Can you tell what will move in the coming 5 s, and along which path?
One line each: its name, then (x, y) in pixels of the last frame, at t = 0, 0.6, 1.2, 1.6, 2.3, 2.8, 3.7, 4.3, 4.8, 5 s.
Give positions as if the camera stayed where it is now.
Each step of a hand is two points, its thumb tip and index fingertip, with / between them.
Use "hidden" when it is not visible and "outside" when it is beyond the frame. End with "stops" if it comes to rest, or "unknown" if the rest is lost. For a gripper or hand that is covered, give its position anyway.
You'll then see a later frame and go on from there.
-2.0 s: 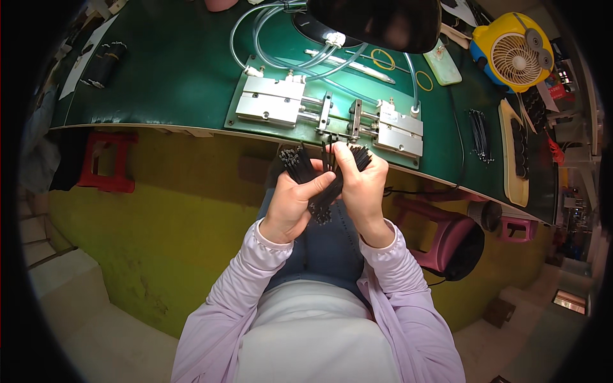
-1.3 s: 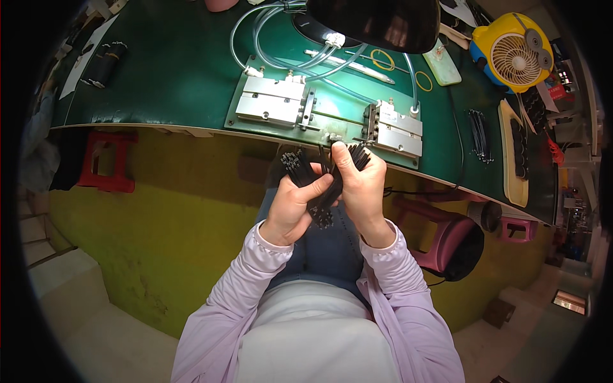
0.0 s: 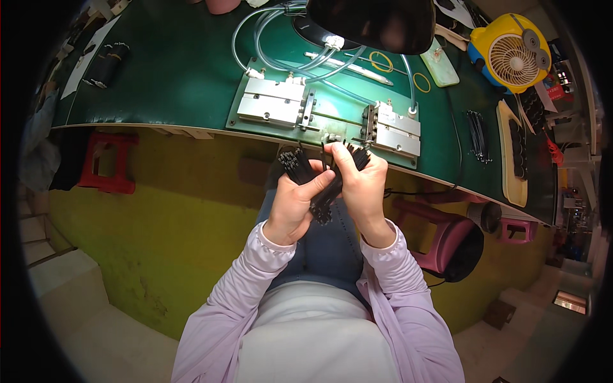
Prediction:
bundle of thin black rods: (303, 176) (307, 175) (306, 175) (307, 176) (307, 176) (305, 235) (317, 275) (321, 284) (328, 275) (312, 248)
bundle of thin black rods: (351, 168) (354, 165) (353, 165) (352, 168) (353, 166) (375, 278) (384, 293) (388, 302) (393, 298) (431, 239)
left hand: (329, 175)/(328, 171) (332, 174)/(328, 169) (329, 172)/(328, 168) (330, 176)/(327, 171) (331, 176)/(328, 171) (333, 240)/(333, 237) (353, 273)/(360, 269) (361, 278)/(361, 271) (365, 274)/(365, 265) (354, 252)/(348, 242)
right hand: (338, 145)/(327, 153) (340, 142)/(330, 152) (338, 142)/(330, 154) (338, 144)/(328, 154) (339, 144)/(330, 158) (360, 264)/(358, 273) (367, 286)/(366, 289) (375, 286)/(367, 298) (380, 284)/(372, 295) (431, 200)/(422, 213)

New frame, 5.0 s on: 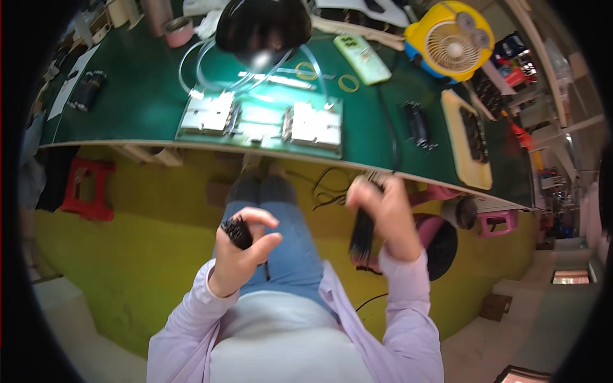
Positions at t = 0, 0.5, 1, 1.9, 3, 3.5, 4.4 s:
bundle of thin black rods: (240, 236) (280, 285) (283, 281) (259, 222) (246, 179) stops
bundle of thin black rods: (364, 225) (413, 125) stops
left hand: (281, 240)/(273, 230) (296, 289)/(296, 289) (299, 276)/(303, 278) (272, 231)/(276, 224) (262, 183)/(265, 176) (263, 182)/(265, 173) (260, 183)/(260, 171)
right hand: (354, 185)/(351, 200) (403, 109)/(420, 105) (275, 254)/(265, 261) (262, 212)/(267, 215) (266, 152)/(260, 156) (270, 149)/(261, 155) (263, 151)/(257, 159)

